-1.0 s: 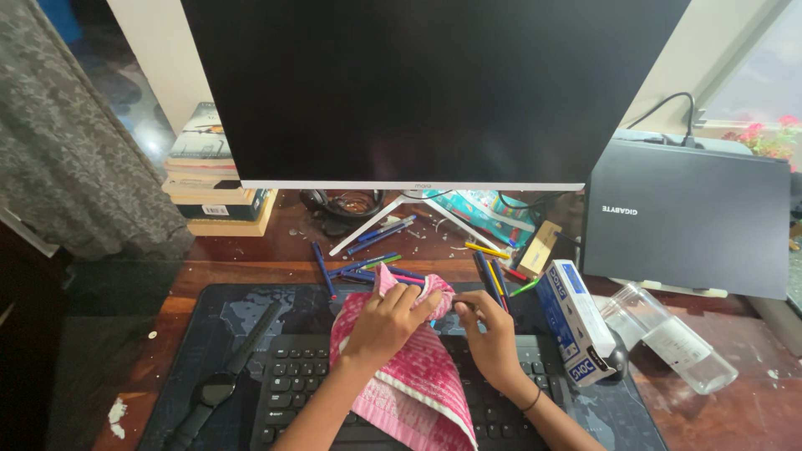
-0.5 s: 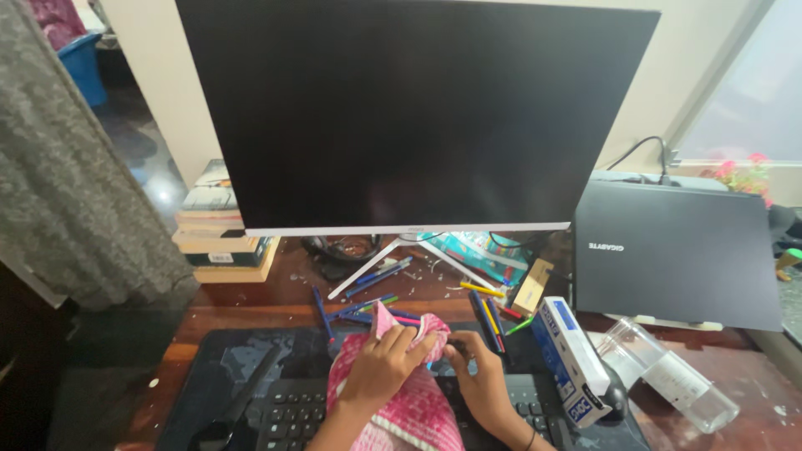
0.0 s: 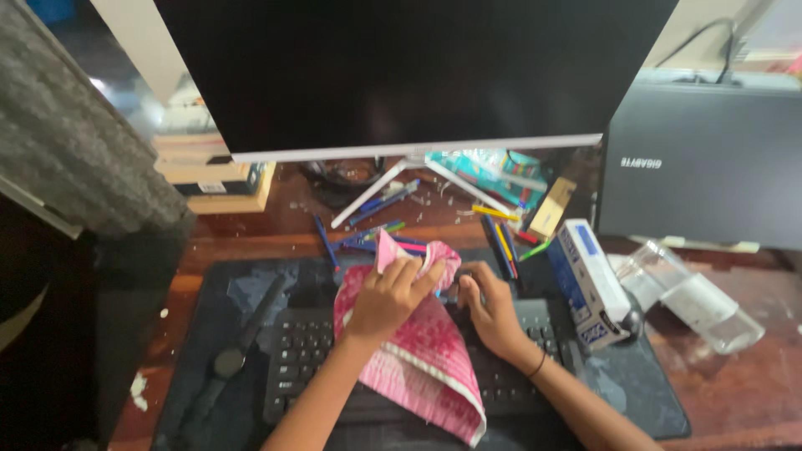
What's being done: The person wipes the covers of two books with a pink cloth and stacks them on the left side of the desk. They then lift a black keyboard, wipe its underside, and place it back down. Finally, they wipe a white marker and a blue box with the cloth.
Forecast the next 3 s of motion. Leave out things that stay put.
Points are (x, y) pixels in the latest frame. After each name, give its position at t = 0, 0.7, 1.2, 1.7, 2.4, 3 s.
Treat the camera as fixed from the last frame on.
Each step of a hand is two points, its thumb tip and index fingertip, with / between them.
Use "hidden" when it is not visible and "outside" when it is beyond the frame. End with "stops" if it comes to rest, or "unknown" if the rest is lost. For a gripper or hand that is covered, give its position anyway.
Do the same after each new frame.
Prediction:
pink patterned cloth: (411, 345) (384, 313) stops
white marker with black cap: (460, 274) (648, 234) (688, 217) (602, 245) (525, 269) hidden
blue and white box: (589, 283) (589, 283) (591, 254) (500, 248) (486, 269) (478, 264)
left hand: (419, 284)/(440, 260) (441, 267)/(424, 219) (603, 312)/(615, 309) (484, 257)/(483, 255) (466, 279)/(473, 274) (463, 281)/(473, 274)
right hand: (462, 280)/(459, 276) (720, 248)/(695, 242) (779, 243)/(749, 232) (677, 261)/(662, 246) (543, 266)/(563, 248) (500, 299)/(500, 287)

